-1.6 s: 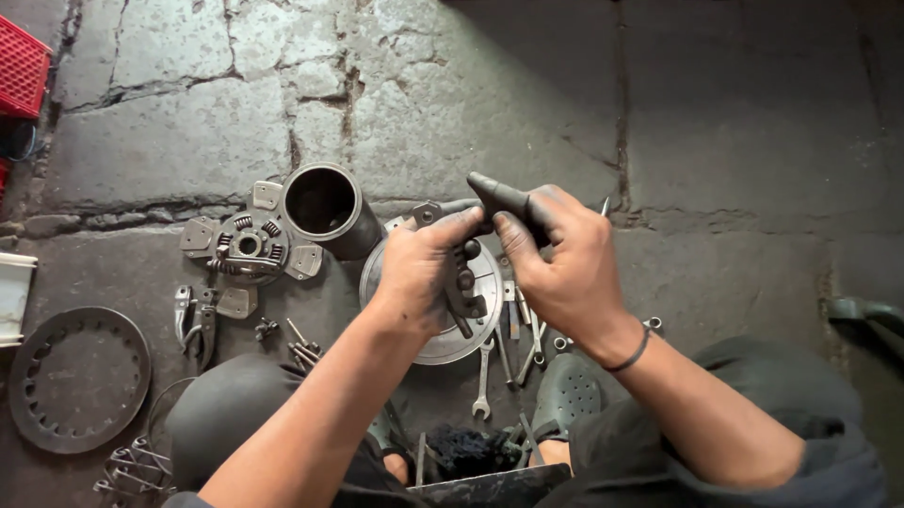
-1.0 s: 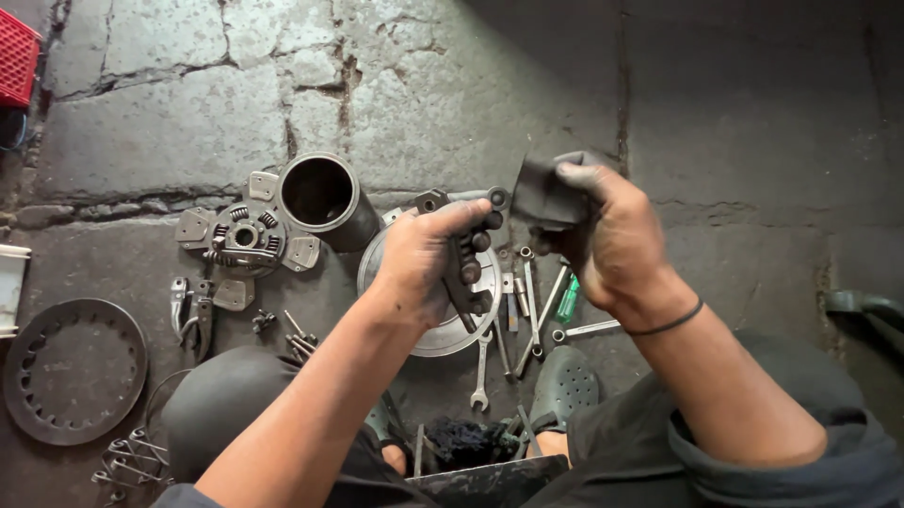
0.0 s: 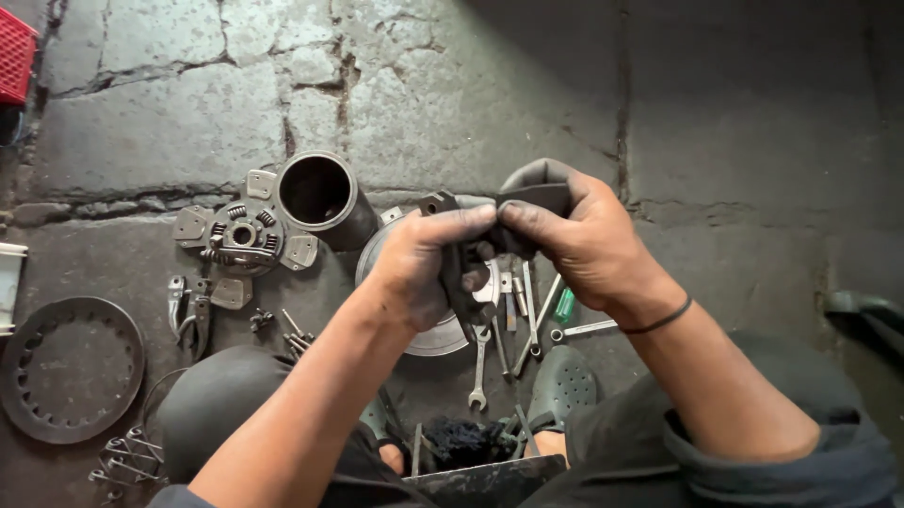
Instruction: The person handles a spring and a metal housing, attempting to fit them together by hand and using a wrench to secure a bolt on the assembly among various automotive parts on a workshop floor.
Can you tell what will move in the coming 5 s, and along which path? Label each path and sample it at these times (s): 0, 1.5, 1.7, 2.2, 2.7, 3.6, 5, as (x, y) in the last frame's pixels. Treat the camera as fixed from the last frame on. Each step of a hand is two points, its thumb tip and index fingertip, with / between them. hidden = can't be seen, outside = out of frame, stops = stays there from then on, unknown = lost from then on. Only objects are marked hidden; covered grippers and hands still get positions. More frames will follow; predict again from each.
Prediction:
metal lever with hinged threaded rod: (455, 265) (431, 215) (430, 220) (454, 227) (474, 252) (474, 263) (457, 246)
dark folded piece of sandpaper: (534, 209) (551, 226) (533, 254) (586, 228) (580, 222) (562, 230) (652, 177)
small metal washer: hidden (499, 207) (491, 237) (559, 158) (555, 157) (505, 216) (489, 202)
left hand: (487, 209)/(503, 217) (407, 156)/(424, 190) (403, 144)/(408, 185) (467, 179)/(463, 194) (478, 189)/(479, 255) (483, 195)/(493, 248) (461, 200)/(499, 187)
right hand: (518, 207)/(513, 200) (503, 222)/(500, 191) (499, 233)/(483, 225) (573, 165)/(559, 158) (564, 181)/(551, 148) (513, 235)/(512, 206) (593, 157)/(614, 116)

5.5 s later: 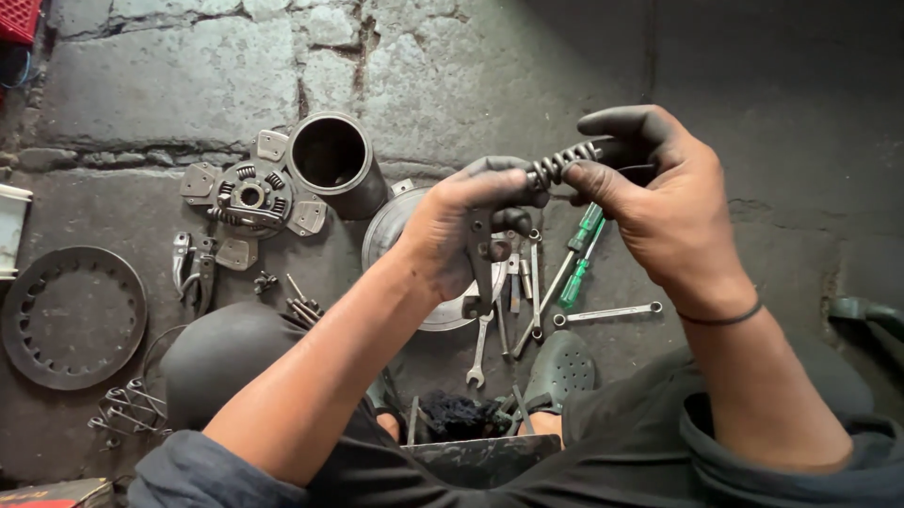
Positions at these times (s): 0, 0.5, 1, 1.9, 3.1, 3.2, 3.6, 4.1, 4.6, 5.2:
metal lever with hinged threaded rod: (480, 237) (465, 236) (449, 229) (442, 205) (412, 230) (412, 234) (418, 235) (413, 238) stops
dark folded piece of sandpaper: (633, 169) (599, 186) hidden hidden (581, 229) (573, 231) (564, 247) (566, 246) (561, 252) (562, 252)
steel coil spring: (561, 165) (538, 171) (511, 154) (508, 145) (495, 197) (499, 201) (509, 202) (506, 207) stops
small metal washer: hidden hidden hidden (543, 91) (523, 195) (527, 200) (538, 201) (535, 208) stops
left hand: (518, 174)/(528, 168) (515, 178)/(504, 157) (496, 166)/(498, 154) (489, 160)/(487, 149) (481, 207)/(472, 190) (486, 213)/(475, 195) (494, 210)/(485, 193) (491, 215)/(484, 199) (481, 192)/(478, 194) (483, 198)/(479, 197)
right hand: (575, 166)/(585, 129) (559, 175)/(559, 156) (514, 215)/(525, 204) (541, 100)/(544, 94) (555, 199)/(542, 195) (559, 191)/(549, 214) (555, 195)/(552, 216) (561, 167)/(546, 246) (552, 216)/(553, 222) (562, 192)/(540, 233)

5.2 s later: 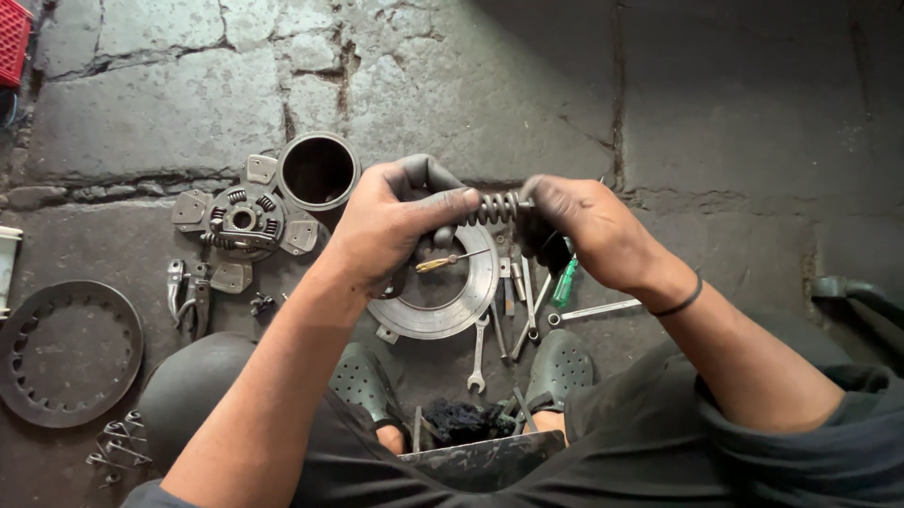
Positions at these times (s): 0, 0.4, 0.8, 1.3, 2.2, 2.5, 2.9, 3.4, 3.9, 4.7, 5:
metal lever with hinged threaded rod: (407, 246) (408, 245) (410, 243) (408, 245) (404, 252) (410, 253) (417, 247) (421, 239) (425, 239) (397, 223) (398, 239)
dark folded piece of sandpaper: (548, 246) (552, 247) (549, 242) (546, 250) hidden hidden hidden hidden hidden (577, 169) hidden
steel coil spring: (492, 209) (489, 205) (493, 207) (489, 207) (494, 209) (494, 206) (481, 177) (476, 169) (497, 175) (450, 144) (461, 175)
small hex nut: (527, 205) (532, 201) (529, 202) (530, 202) (528, 206) (529, 201) (511, 164) (504, 155) (522, 165) (479, 125) (489, 163)
long silver ring wrench: (602, 309) (602, 309) (602, 309) (602, 309) (602, 309) (602, 309) (602, 309) (602, 309) (600, 303) (540, 200) (561, 275)
left hand: (470, 199)/(465, 200) (470, 197)/(462, 197) (474, 196)/(465, 199) (472, 199)/(463, 200) (476, 196)/(463, 200) (472, 191)/(459, 200) (457, 169)/(448, 176) (457, 163)/(450, 172) (474, 178)/(468, 190) (426, 137)/(419, 154) (442, 169)/(430, 181)
right hand: (542, 189)/(526, 230) (532, 206)/(532, 220) (534, 177)/(530, 240) (527, 208)/(534, 221) (530, 198)/(538, 211) (528, 178)/(532, 213) (514, 235)/(528, 247) (539, 282)/(566, 282) (596, 272)/(597, 283) (579, 87)/(540, 138) (522, 171)/(500, 187)

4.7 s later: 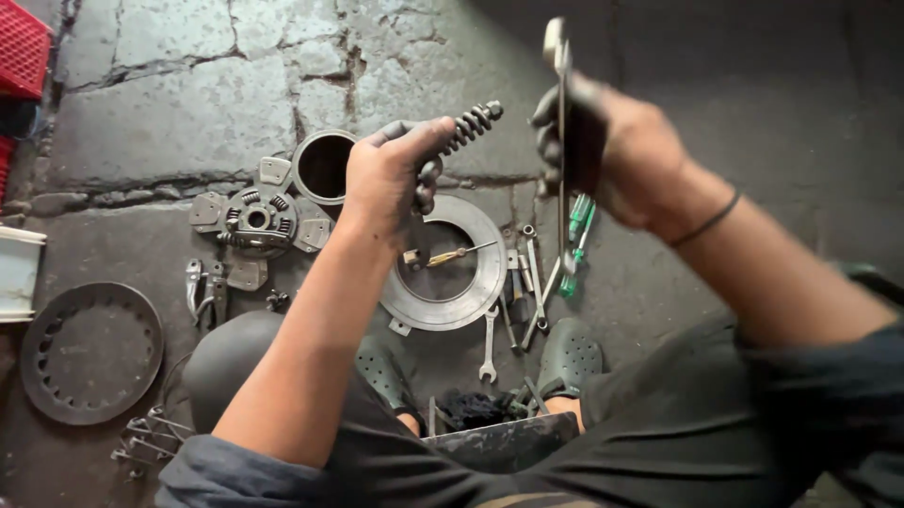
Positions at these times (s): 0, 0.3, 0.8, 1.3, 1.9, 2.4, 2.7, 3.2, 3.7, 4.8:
metal lever with hinged threaded rod: (417, 205) (418, 221) (423, 231) (427, 255) (416, 252) (423, 204) (428, 212) (421, 245) (425, 192) (429, 234)
steel coil spring: (466, 128) (476, 159) (482, 170) (493, 207) (480, 206) (487, 184) (475, 166) (491, 212) (493, 186) (489, 193)
small hex nut: (493, 110) (503, 146) (512, 157) (530, 199) (513, 197) (516, 182) (506, 157) (528, 210) (521, 187) (523, 190)
long silver ring wrench: (564, 148) (596, 208) (629, 189) hidden (622, 164) (611, 236) (633, 162) (657, 81) (589, 212) (621, 73)
left hand: (444, 122)/(437, 139) (459, 153)/(447, 165) (462, 158)/(452, 172) (473, 191)/(470, 206) (463, 170)/(454, 210) (471, 159)/(444, 191) (455, 141)/(439, 175) (483, 186)/(465, 209) (473, 161)/(447, 184) (477, 164)/(472, 185)
right hand: (586, 70)/(550, 120) (534, 154)/(512, 171) (542, 155)/(515, 154) (540, 206)/(508, 187) (522, 195)/(520, 209) (518, 170)/(534, 204) (556, 140)/(546, 173) (532, 214)/(535, 204) (523, 177)/(529, 210) (558, 181)/(560, 173)

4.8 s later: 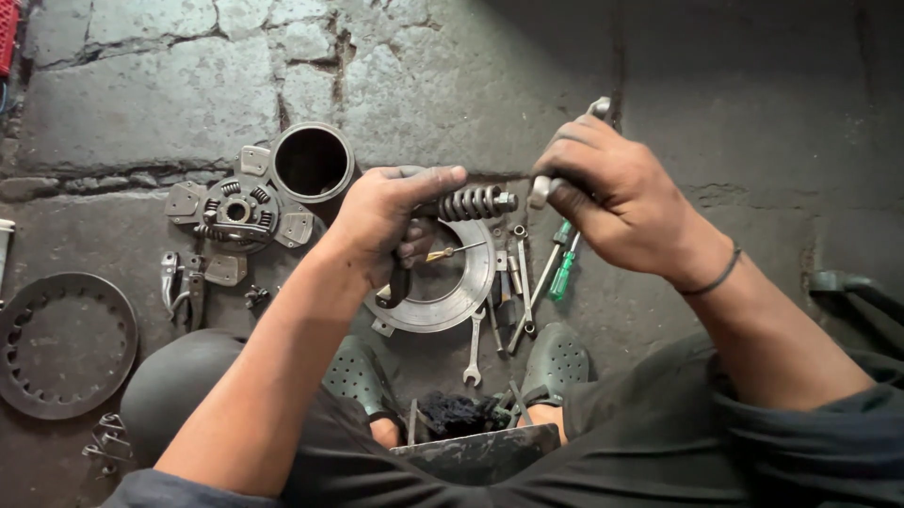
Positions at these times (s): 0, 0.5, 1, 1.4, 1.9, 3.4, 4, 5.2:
metal lever with hinged threaded rod: (401, 247) (389, 271) (393, 267) (390, 194) (404, 188) (394, 177) (384, 256) (387, 202)
steel coil spring: (468, 205) (470, 251) (473, 243) (466, 186) (480, 177) (456, 155) (463, 245) (444, 161)
small hex nut: (504, 202) (508, 258) (506, 248) (501, 184) (518, 172) (491, 146) (499, 255) (480, 153)
long silver ring wrench: (571, 148) (549, 180) (564, 214) (521, 291) (558, 281) (542, 271) (580, 163) (523, 221)
left hand: (455, 173)/(449, 195) (471, 222)/(455, 244) (473, 208)/(440, 234) (443, 145)/(420, 184) (454, 140)/(421, 185) (426, 118)/(401, 167) (462, 209)/(444, 231) (414, 130)/(396, 168)
right hand: (540, 196)/(543, 188) (520, 265)/(515, 241) (519, 260)/(526, 249) (511, 170)/(534, 223) (534, 168)/(541, 208) (552, 153)/(555, 202) (516, 265)/(505, 241) (531, 166)/(511, 206)

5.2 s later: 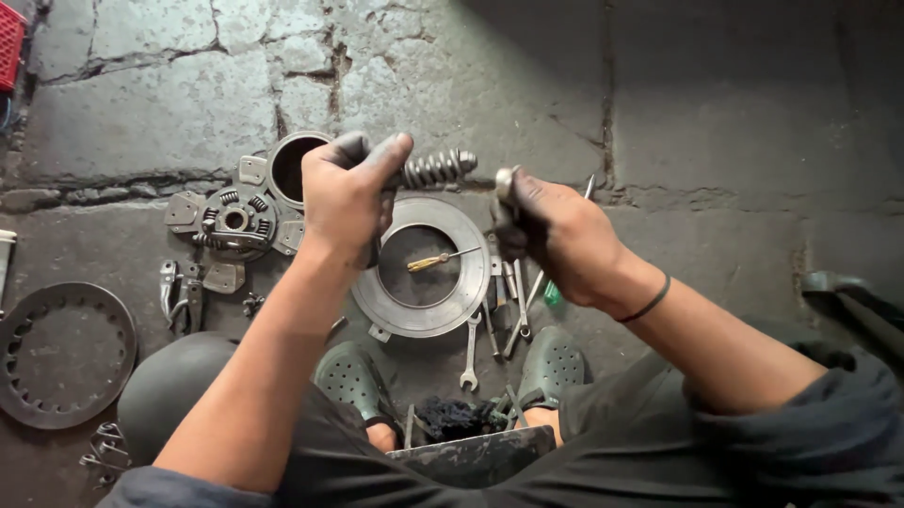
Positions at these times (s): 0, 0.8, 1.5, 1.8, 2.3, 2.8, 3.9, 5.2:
metal lever with hinged threaded rod: (377, 209) (381, 257) (380, 205) (375, 253) (379, 251) (381, 198) (374, 207) (383, 229)
steel coil spring: (432, 169) (443, 234) (435, 175) (447, 222) (445, 232) (461, 196) (441, 200) (444, 203)
small hex nut: (466, 161) (477, 238) (470, 168) (483, 231) (478, 237) (497, 197) (478, 198) (483, 203)
long silver ring wrench: (508, 226) (497, 243) (520, 253) (552, 192) (497, 240) (506, 304) (501, 278) (504, 250)
left hand: (402, 139)/(385, 177) (434, 193)/(417, 219) (406, 138)/(390, 178) (438, 190)/(429, 210) (432, 187)/(417, 213) (427, 157)/(398, 193) (410, 148)/(395, 193) (416, 161)/(405, 198)
right hand: (516, 172)/(497, 211) (488, 231)/(499, 259) (528, 164)/(519, 217) (488, 243)/(492, 229) (489, 231)/(495, 253) (508, 186)/(519, 236) (499, 185)/(505, 234) (495, 195)/(481, 226)

